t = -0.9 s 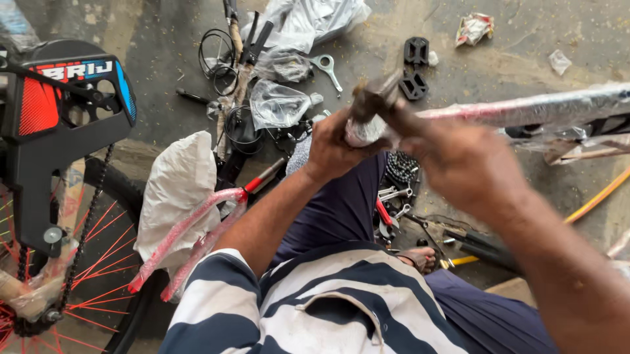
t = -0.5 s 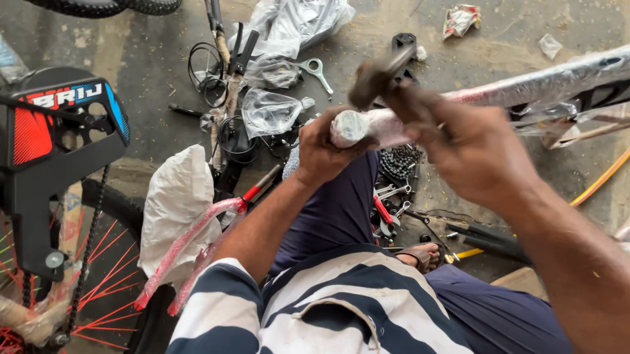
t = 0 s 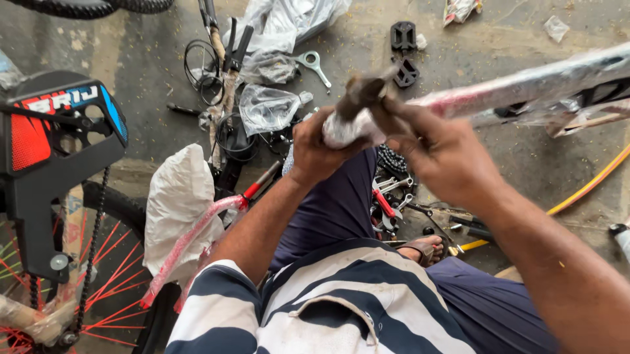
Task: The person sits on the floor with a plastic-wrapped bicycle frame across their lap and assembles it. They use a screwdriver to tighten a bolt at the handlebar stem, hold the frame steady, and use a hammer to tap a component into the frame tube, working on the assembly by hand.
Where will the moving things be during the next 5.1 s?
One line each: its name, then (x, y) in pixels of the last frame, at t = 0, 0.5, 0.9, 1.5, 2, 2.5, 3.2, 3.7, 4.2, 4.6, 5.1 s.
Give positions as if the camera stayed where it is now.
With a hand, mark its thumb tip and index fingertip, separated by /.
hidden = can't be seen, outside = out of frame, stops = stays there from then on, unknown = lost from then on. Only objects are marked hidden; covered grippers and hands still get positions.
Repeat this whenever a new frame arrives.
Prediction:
hammer with wooden handle: (381, 112) (411, 99) (408, 112) (421, 119) (393, 137) (365, 129) (401, 84) (426, 176) (389, 197) (410, 204) (410, 204)
plastic-wrapped bicycle frame: (502, 95) (506, 93) (495, 92) (496, 91) (503, 88) (492, 91) (496, 85) (494, 84) (496, 90) (492, 90) (490, 98)
left hand: (370, 142)/(350, 111) (368, 142)/(349, 111) (368, 139)/(349, 108) (369, 140)/(350, 108) (368, 141)/(347, 107) (364, 137)/(347, 98) (370, 139)/(348, 105) (368, 142)/(324, 105) (366, 137)/(329, 121) (364, 135)/(341, 122) (341, 122)/(346, 108)
right hand: (412, 124)/(408, 113) (411, 138)/(412, 97) (407, 141)/(420, 95) (409, 156)/(421, 112) (400, 169)/(409, 135) (383, 160)/(387, 131) (397, 120)/(402, 78) (431, 197)/(439, 171) (388, 206)/(393, 194) (436, 145)/(443, 136) (455, 54)/(465, 52)

